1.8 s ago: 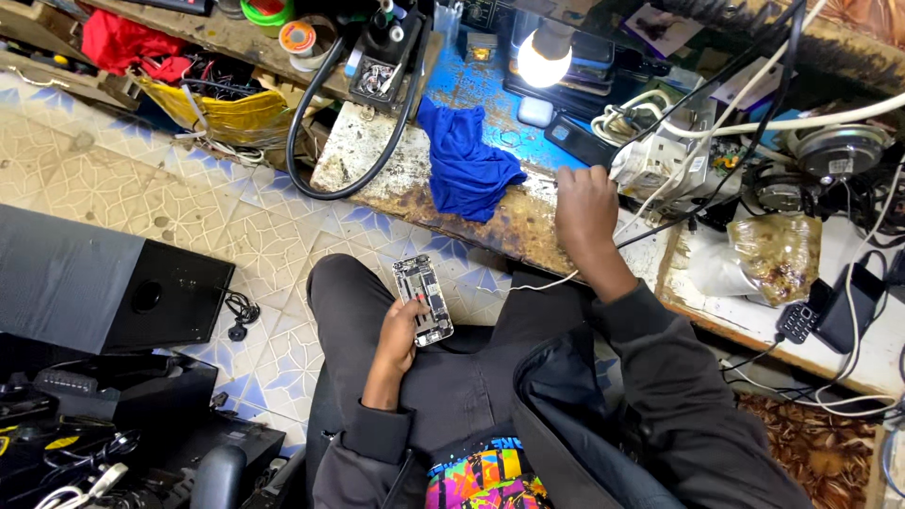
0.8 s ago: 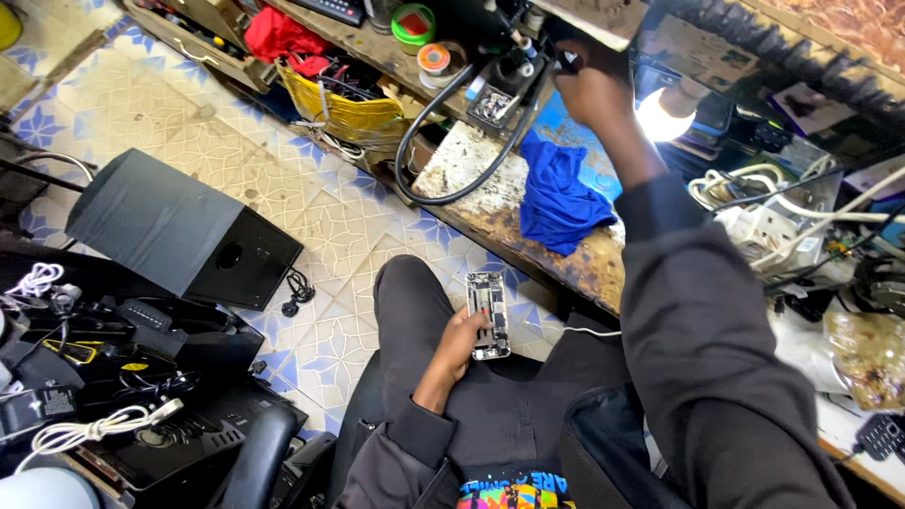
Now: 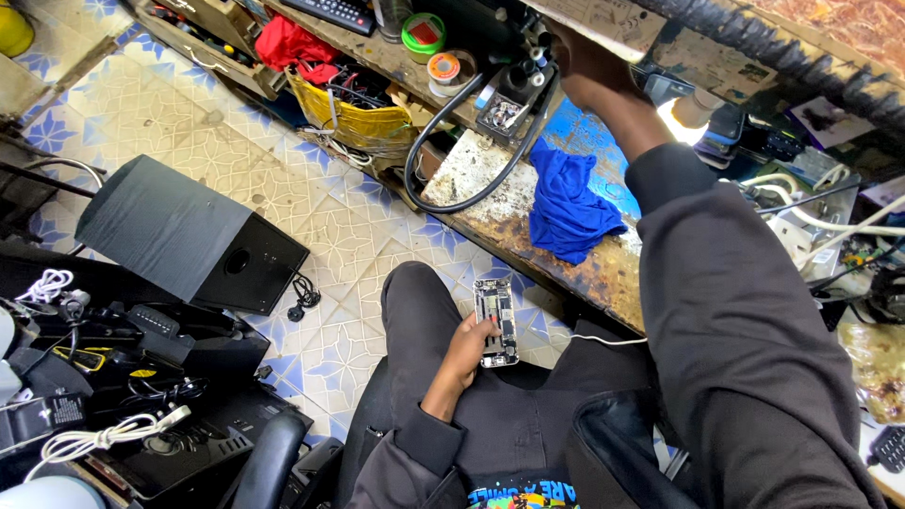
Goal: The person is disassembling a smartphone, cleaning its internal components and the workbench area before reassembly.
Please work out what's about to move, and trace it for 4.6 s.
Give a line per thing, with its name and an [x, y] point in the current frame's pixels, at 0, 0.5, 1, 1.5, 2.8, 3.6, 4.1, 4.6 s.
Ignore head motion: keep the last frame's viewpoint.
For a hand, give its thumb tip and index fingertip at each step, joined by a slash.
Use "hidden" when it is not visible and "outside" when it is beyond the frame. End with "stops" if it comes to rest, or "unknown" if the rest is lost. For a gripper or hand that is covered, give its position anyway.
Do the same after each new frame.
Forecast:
blue cloth: [570, 204] [570, 204] [570, 204] [570, 204] [570, 204] [570, 204] [569, 188] [599, 179]
green-handled tool: hidden [595, 108] [595, 108] [595, 108] [582, 74] hidden hidden hidden
left hand: [498, 331]/[477, 315] [490, 341]/[494, 329] [488, 339]/[490, 326] [496, 339]/[497, 328] [498, 333]/[488, 314] [500, 332]/[496, 313] [499, 338]/[505, 322] [499, 336]/[505, 324]
right hand: [567, 41]/[554, 11] [619, 237]/[617, 215] [643, 254]/[646, 247] [626, 235]/[631, 233] [595, 95]/[600, 78] [571, 103]/[583, 62] [544, 221]/[560, 190] [533, 209]/[538, 185]

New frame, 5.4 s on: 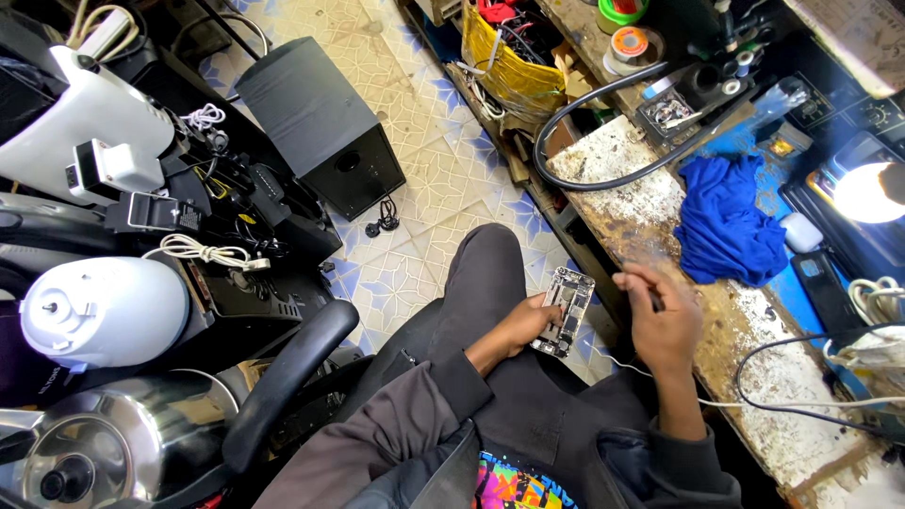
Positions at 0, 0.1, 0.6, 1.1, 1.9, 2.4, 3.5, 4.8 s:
blue cloth: [727, 222] [727, 222] [727, 222] [727, 222] [727, 222] [748, 214] [725, 190] [724, 213]
left hand: [559, 322]/[562, 310] [560, 324]/[567, 314] [561, 324]/[573, 308] [563, 310]/[571, 305] [574, 304]/[581, 307] [568, 309]/[580, 303] [565, 308]/[572, 301] [557, 305]/[561, 301]
right hand: [641, 277]/[636, 270] [638, 289]/[634, 279] [634, 295]/[633, 289] [625, 296]/[624, 289] [604, 295]/[597, 284] [662, 201]/[700, 174] [692, 139]/[751, 149] [667, 204]/[734, 176]

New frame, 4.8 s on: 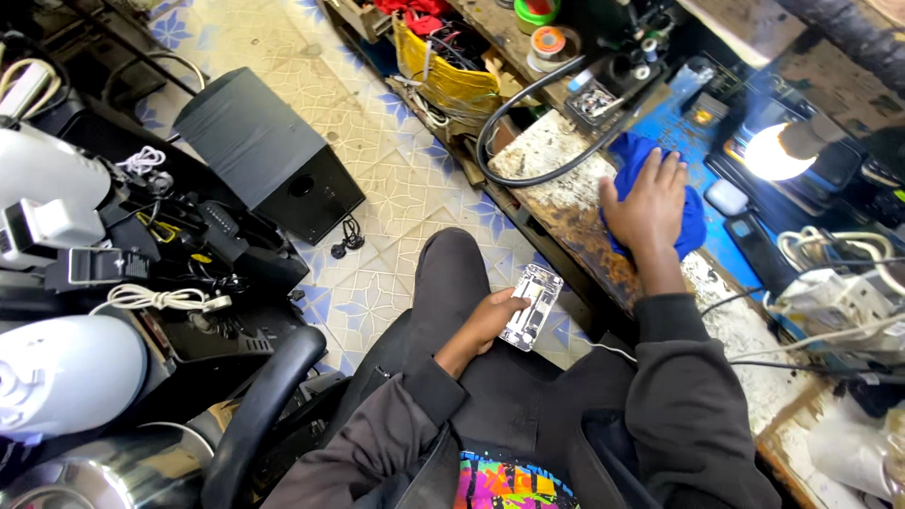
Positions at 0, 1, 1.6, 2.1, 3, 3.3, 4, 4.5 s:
blue cloth: [655, 195] [647, 220] [637, 211] [637, 211] [626, 198] [644, 208] [675, 231] [646, 235]
white earbuds case: [727, 198] hidden [692, 196] [666, 144] [658, 138] stops
right hand: [604, 193]/[659, 160] [646, 214]/[664, 207] [680, 216]/[705, 188] [674, 120]/[696, 130] [617, 196]/[641, 164] [630, 216]/[664, 203] [652, 185]/[706, 185] [598, 234]/[632, 212]

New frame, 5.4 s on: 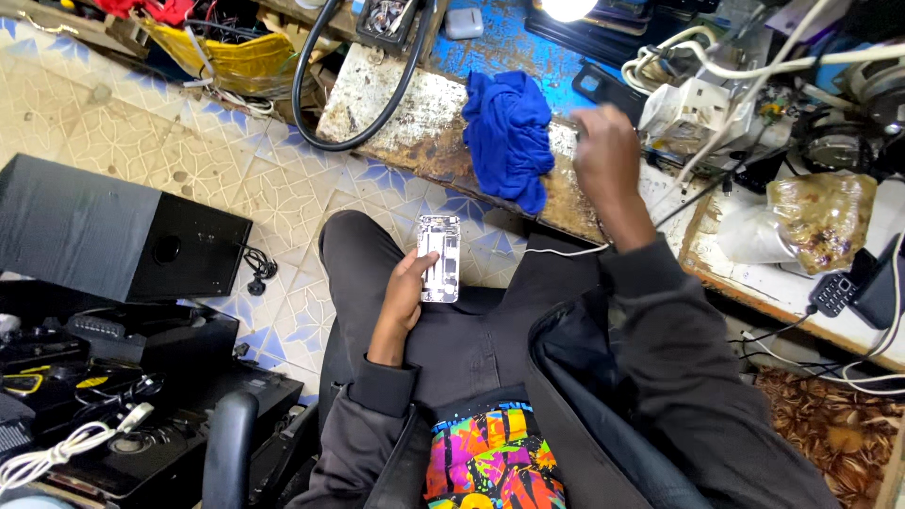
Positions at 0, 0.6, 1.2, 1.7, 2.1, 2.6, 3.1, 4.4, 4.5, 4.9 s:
opened smartphone chassis: [438, 257] [439, 257] [440, 259] [442, 257] [441, 258] [429, 247] [427, 165] [423, 123] stops
black phone case: [609, 92] [609, 92] [609, 92] [609, 92] [609, 92] [609, 92] [609, 92] [621, 97] [619, 98] [626, 107]
tiny phone component: hidden hidden [567, 143] [551, 158] [537, 169] [487, 190] [443, 208] [418, 263] stops
left hand: [436, 259]/[439, 248] [439, 260]/[443, 254] [439, 261]/[443, 256] [439, 261]/[444, 254] [439, 260]/[444, 252] [425, 251]/[428, 238] [412, 189]/[406, 165] [425, 245]/[438, 242] stops
right hand: [588, 126]/[572, 114] [577, 153]/[582, 150] [574, 153]/[577, 147] [559, 163]/[550, 154] [557, 170]/[536, 163] [535, 212]/[525, 215] [446, 212]/[445, 223] [543, 97]/[565, 72] [546, 100]/[572, 85] [560, 65]/[571, 55]

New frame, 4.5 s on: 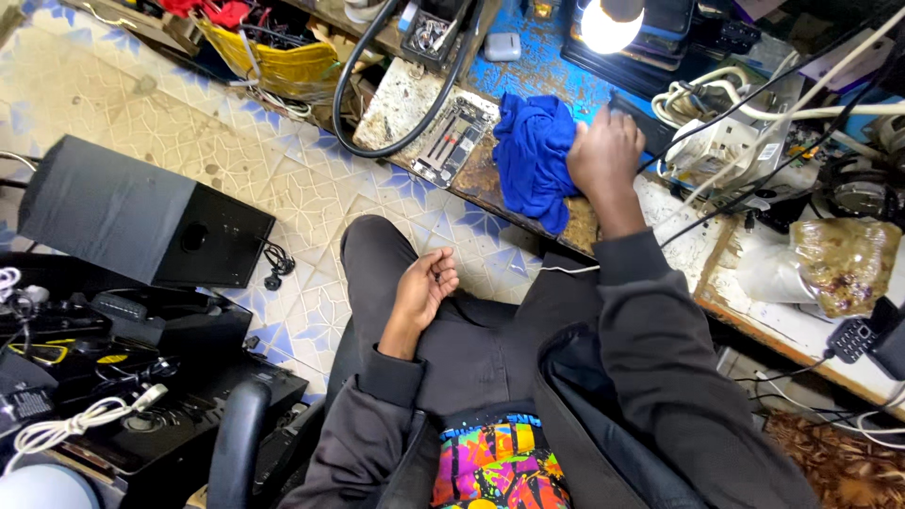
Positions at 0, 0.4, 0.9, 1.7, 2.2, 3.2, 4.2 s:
black phone case: [643, 127] [650, 136] [619, 139] [619, 139] [619, 139] [597, 143] [615, 165]
left hand: [441, 255]/[454, 252] [441, 254]/[454, 252] [438, 254]/[451, 251] [449, 253]/[465, 255] [451, 271]/[466, 254] [445, 264]/[462, 252] [443, 264]/[459, 254]
right hand: [572, 123]/[598, 112] [588, 91]/[599, 83] [586, 82]/[579, 76] [456, 273]/[440, 269] [531, 204]/[513, 195] [590, 168]/[582, 156] [616, 214]/[655, 183]

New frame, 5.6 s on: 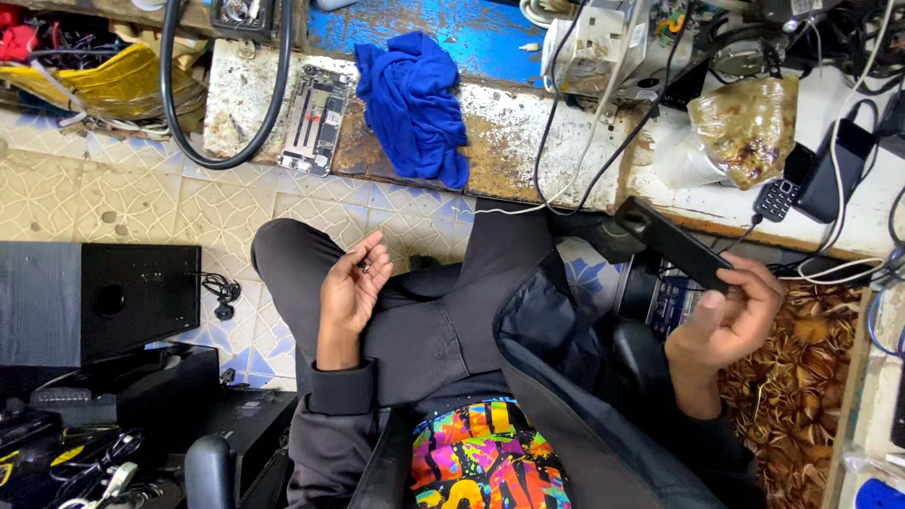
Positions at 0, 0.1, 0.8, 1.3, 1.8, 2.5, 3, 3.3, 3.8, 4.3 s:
black phone case: [673, 245] [679, 241] [654, 154] [639, 145] stops
tiny phone component: [363, 266] [363, 265] [363, 266] [359, 264] [364, 263] [385, 262] [401, 260] [396, 261] [392, 262] [382, 256]
left hand: [362, 257]/[380, 242] [363, 258]/[380, 242] [363, 259]/[377, 243] [359, 258]/[375, 242] [365, 256]/[380, 240] [408, 243]/[426, 230] [402, 249]/[423, 238] [396, 248]/[418, 237] [393, 247]/[413, 236] [384, 241]/[406, 232]
right hand: [711, 294]/[716, 277] [712, 290]/[719, 278] [629, 204]/[641, 208] [472, 172]/[480, 144] [506, 168]/[509, 149] [426, 255]/[412, 248] [558, 138]/[565, 105] [552, 135]/[554, 121] [540, 131]/[544, 129] [305, 81]/[305, 69]

